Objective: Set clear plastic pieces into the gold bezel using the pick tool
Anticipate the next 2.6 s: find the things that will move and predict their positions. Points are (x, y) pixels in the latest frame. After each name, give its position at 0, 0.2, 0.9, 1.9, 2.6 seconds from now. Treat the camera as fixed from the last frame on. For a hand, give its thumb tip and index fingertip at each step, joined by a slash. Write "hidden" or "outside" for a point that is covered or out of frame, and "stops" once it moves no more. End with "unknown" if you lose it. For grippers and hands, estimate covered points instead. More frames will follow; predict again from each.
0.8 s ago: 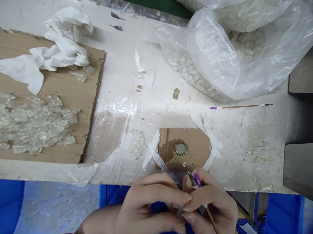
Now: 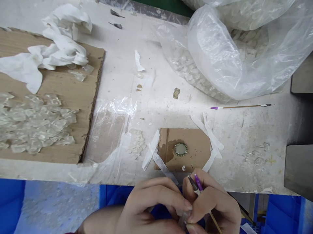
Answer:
left hand: outside/(195, 217) outside/(195, 216) (180, 228)/(197, 221) (177, 230)/(201, 216) (179, 229)/(201, 214)
right hand: outside/(184, 232) outside/(185, 231) (179, 224)/(181, 230) (183, 223)/(183, 226) (185, 225)/(184, 226)

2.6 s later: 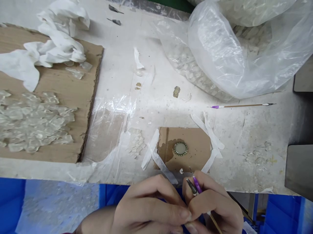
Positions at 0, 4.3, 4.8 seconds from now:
wooden pick tool with purple and black tips: (205, 204) (239, 172) (209, 184)
left hand: (178, 230)/(202, 217) (28, 127)/(58, 120) (122, 159)/(131, 154)
right hand: (184, 227)/(184, 227) (214, 152)/(209, 147) (195, 164)/(190, 167)

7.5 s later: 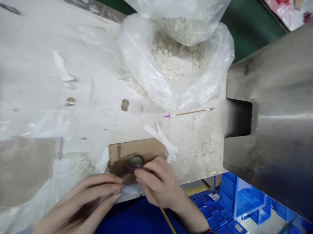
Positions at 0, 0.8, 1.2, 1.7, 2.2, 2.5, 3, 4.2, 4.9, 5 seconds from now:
wooden pick tool with purple and black tips: (158, 203) (140, 207) (136, 209) (162, 187) (153, 187) (150, 198) (143, 199) (160, 188) (158, 189) (176, 200)
clear plastic piece: hidden (106, 195) (108, 197) (106, 200) (89, 199) (96, 200) (99, 198) (96, 198) (98, 198) (102, 199)
left hand: (115, 186)/(119, 191) (113, 193)/(104, 196) (104, 201)/(105, 205) (108, 198)/(107, 202) (89, 198)/(102, 193) (101, 197)/(107, 198) (101, 199)/(105, 200) (101, 195)/(101, 194) (104, 195)/(100, 196) (103, 198)/(102, 198)
right hand: (143, 175)/(131, 176) (130, 201)/(112, 201) (126, 201)/(103, 203) (142, 189)/(128, 187) (139, 170)/(123, 170) (139, 198)/(122, 198) (132, 196)/(107, 197) (141, 190)/(127, 185) (140, 193)/(123, 191) (156, 199)/(144, 193)

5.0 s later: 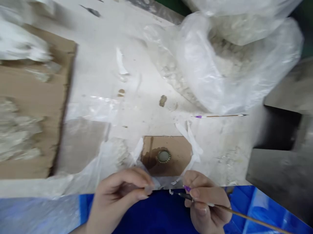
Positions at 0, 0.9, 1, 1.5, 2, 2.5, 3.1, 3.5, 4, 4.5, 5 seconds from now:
wooden pick tool with purple and black tips: (226, 209) (279, 175) (286, 198) (202, 199) (200, 195) (197, 191) (189, 195) (190, 191) (187, 195) (188, 191) (207, 184)
clear plastic piece: (149, 190) (159, 189) (161, 192) (169, 221) (164, 210) (168, 215) (160, 213) (140, 193) (128, 187) (131, 183) (149, 196)
small clear plastic insert: hidden (247, 164) (241, 168) (177, 213) (177, 210) (176, 207) hidden hidden hidden hidden hidden
left hand: (150, 188)/(148, 188) (157, 190)/(151, 190) (164, 194)/(157, 194) (166, 214)/(171, 225) (170, 233)/(169, 224) (176, 233)/(184, 208) (177, 229)/(171, 205) (151, 202)/(148, 186) (140, 196)/(140, 176) (138, 189)/(140, 166) (159, 210)/(161, 186)
right hand: (199, 202)/(188, 193) (247, 157)/(251, 156) (248, 172)/(255, 172) (178, 216)/(179, 214) unknown

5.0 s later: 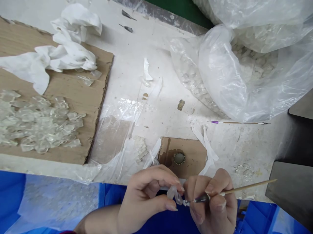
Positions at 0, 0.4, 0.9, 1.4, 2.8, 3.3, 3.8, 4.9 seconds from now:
wooden pick tool with purple and black tips: (230, 191) (234, 193) (234, 192) (243, 194) (203, 192) (201, 193) (202, 193) (205, 194)
clear plastic piece: (174, 194) (176, 197) (175, 198) (175, 194) (176, 198) (176, 203) stops
left hand: (183, 208)/(184, 186) (186, 212)/(189, 189) (187, 214)/(188, 191) (180, 202)/(185, 184) (181, 209)/(187, 188) (181, 215)/(187, 196) (178, 214)/(188, 198) (176, 207)/(190, 195)
right hand: (220, 196)/(203, 198) (216, 195)/(207, 200) (214, 193)/(204, 202) (228, 190)/(219, 194) (182, 201)/(176, 201) (182, 205)/(179, 209) (174, 207)/(182, 214) (179, 203)/(178, 210)

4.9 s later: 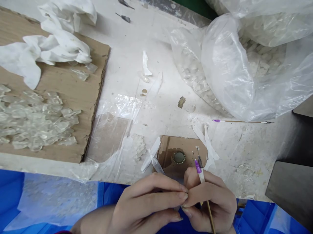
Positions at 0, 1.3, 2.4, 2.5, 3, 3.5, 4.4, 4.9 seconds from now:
wooden pick tool with purple and black tips: (206, 197) (207, 195) (207, 195) (206, 195) (208, 197) (209, 197) (206, 199) (212, 181)
clear plastic piece: (177, 208) (180, 203) (184, 206) (183, 207) (183, 208) (181, 210) (178, 212) (131, 173)
left hand: (176, 210)/(190, 198) (180, 211)/(187, 202) (176, 210)/(183, 210) (176, 208)/(183, 208) (172, 210)/(190, 209) (170, 209)/(190, 204) (183, 231)/(189, 206) (133, 172)/(134, 168)
right hand: (179, 206)/(178, 213) (188, 211)/(183, 215) (186, 208)/(183, 217) (187, 207)/(183, 215) (184, 210)/(178, 212) (182, 210)/(178, 215) (184, 214)/(177, 219) (192, 180)/(186, 175)

